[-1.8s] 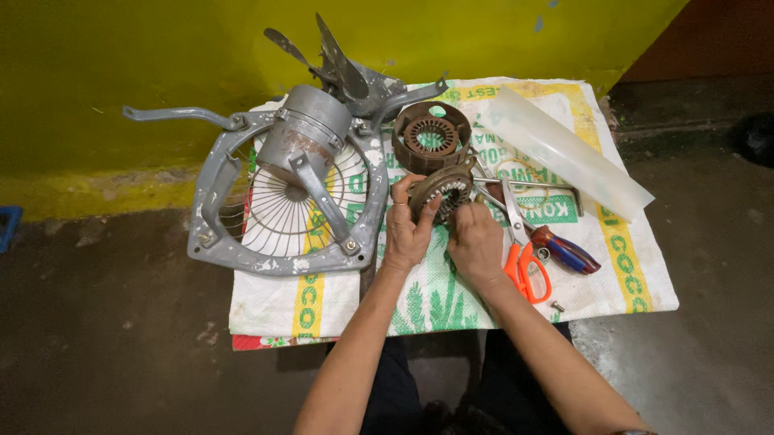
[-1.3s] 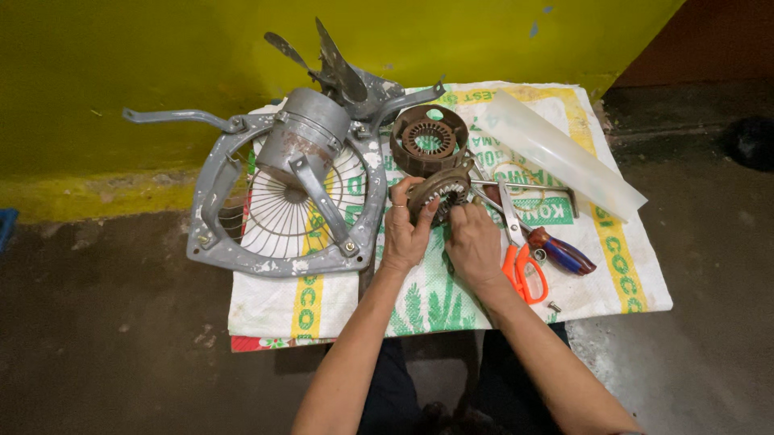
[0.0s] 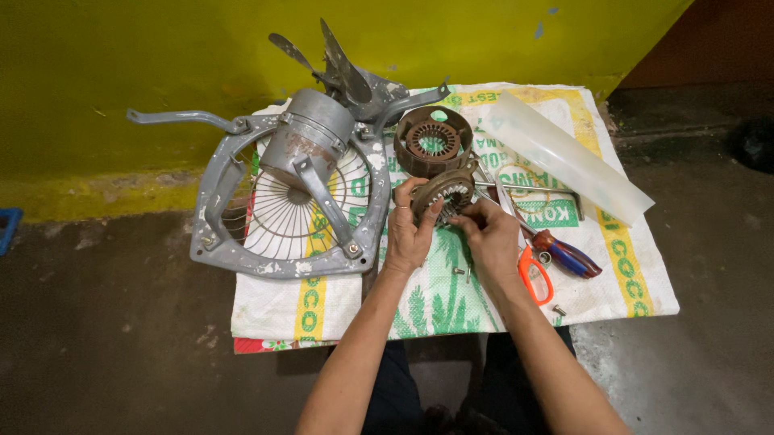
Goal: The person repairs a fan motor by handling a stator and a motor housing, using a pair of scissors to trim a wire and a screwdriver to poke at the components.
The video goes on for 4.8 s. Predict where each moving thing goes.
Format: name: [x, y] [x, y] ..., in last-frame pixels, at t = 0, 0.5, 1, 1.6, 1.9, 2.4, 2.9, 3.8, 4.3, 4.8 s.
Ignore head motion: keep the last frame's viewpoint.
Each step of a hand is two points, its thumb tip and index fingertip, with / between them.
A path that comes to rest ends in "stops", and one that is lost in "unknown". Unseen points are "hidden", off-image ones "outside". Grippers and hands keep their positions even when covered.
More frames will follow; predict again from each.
left hand: [440, 201]/[424, 181] [440, 202]/[425, 181] [441, 202]/[427, 180] [441, 219]/[431, 183] [441, 219]/[435, 184] [443, 217]/[439, 187] [437, 168]/[423, 187] [435, 168]/[430, 174] [426, 172]/[427, 160] [418, 171]/[417, 159]
right hand: [461, 219]/[463, 216] [460, 217]/[470, 202] [459, 217]/[466, 203] [458, 226]/[466, 199] [456, 226]/[466, 203] [458, 226]/[466, 202] [462, 223]/[461, 196] stops

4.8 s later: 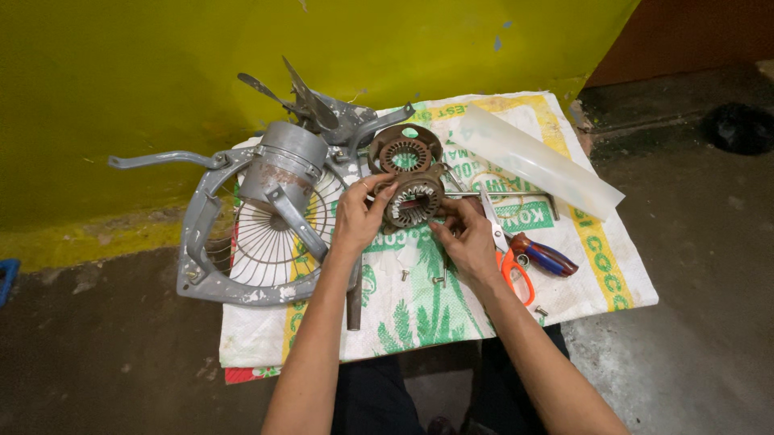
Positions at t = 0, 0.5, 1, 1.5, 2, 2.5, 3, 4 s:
small translucent plastic strip: [406, 256] [406, 256] [409, 246] [412, 237] [418, 232] [419, 236] stops
left hand: [392, 189]/[390, 177] [387, 183]/[385, 175] [413, 248]/[396, 236] [408, 234]/[402, 239] [414, 230]/[414, 224] [415, 234]/[417, 232] [414, 234]/[417, 232] [419, 243]/[419, 243]
right hand: [433, 228]/[439, 204] [437, 229]/[442, 208] [459, 211]/[450, 203] [418, 248]/[423, 225] [423, 240]/[428, 239] stops

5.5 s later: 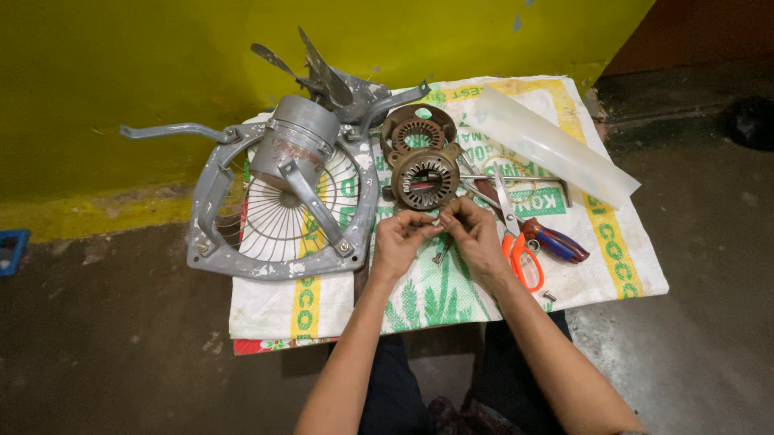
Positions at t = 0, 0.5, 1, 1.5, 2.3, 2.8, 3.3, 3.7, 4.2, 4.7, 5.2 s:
right hand: [443, 217]/[445, 221] [439, 219]/[439, 222] [436, 222]/[436, 225] [435, 231]/[434, 232] [436, 232]/[438, 236] stops

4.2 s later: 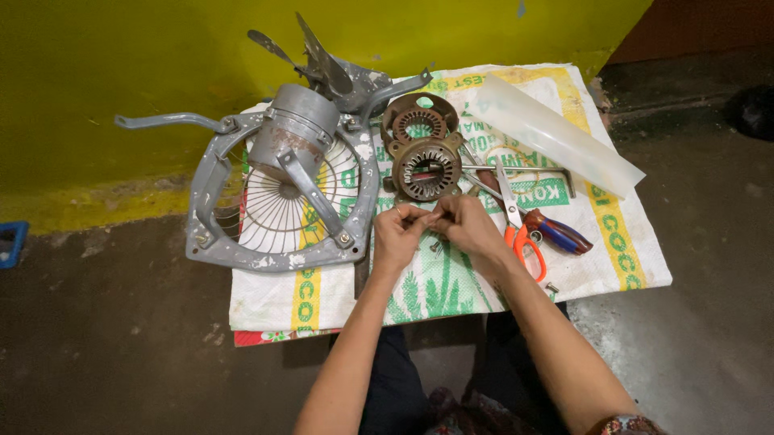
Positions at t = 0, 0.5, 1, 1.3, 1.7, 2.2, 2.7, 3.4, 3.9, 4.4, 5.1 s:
small translucent plastic strip: [431, 216] [428, 218] [432, 218] [435, 218] [438, 219] [432, 211] [435, 210] [438, 221] [446, 224] stops
slim olive-brown screwdriver: [472, 192] [472, 192] [472, 192] [472, 192] [462, 214] [467, 203] [499, 183] [500, 187] [497, 185] [485, 183] [479, 182]
left hand: [431, 217]/[430, 214] [427, 212]/[424, 217] [430, 211]/[424, 218] [427, 211]/[423, 217] [440, 216]/[433, 220] [429, 211]/[429, 206] [427, 219]/[434, 202] [423, 224]/[441, 213] [444, 232]/[444, 220] [442, 239]/[437, 225] [440, 241]/[445, 227]
right hand: [430, 224]/[436, 225] [432, 224]/[439, 226] [431, 227]/[433, 228] [433, 227]/[434, 226] [459, 214]/[466, 224] [464, 212]/[465, 222] [476, 200]/[478, 184] [471, 201]/[478, 176] [467, 203]/[479, 175] [455, 209]/[467, 185] [452, 212]/[461, 187]

